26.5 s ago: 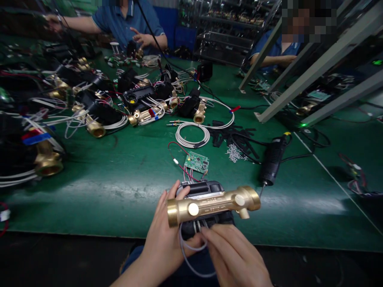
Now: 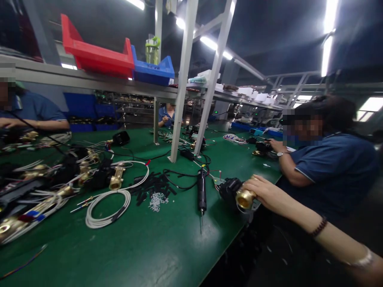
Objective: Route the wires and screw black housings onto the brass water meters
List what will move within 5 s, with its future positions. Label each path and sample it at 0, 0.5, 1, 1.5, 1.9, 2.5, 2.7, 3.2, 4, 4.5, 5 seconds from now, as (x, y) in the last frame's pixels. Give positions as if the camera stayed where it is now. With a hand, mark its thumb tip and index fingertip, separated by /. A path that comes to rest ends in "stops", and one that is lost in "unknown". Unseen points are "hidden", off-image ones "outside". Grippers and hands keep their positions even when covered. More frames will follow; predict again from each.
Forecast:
brass water meter with black housing and circuit board: (241, 194) (233, 285) outside outside outside outside outside outside outside outside outside

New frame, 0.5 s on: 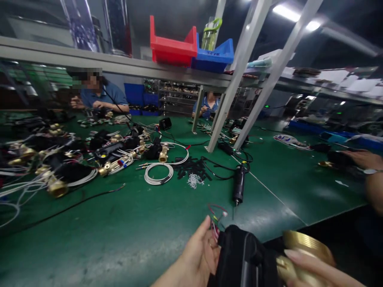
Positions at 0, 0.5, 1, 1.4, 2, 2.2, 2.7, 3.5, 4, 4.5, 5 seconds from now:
brass water meter with black housing and circuit board: (269, 263) (182, 259) (157, 238) (169, 239) (172, 240) (171, 240) (170, 239) (169, 238) (170, 239) (168, 240) hidden
left hand: (210, 211)/(227, 234) (167, 195)/(167, 200) (146, 203)/(145, 197) outside/(145, 232) (161, 282)/(154, 234) (160, 282)/(154, 234) (158, 275)/(152, 228) (162, 272)/(150, 229) (163, 272)/(149, 228) (168, 269)/(148, 227) unknown

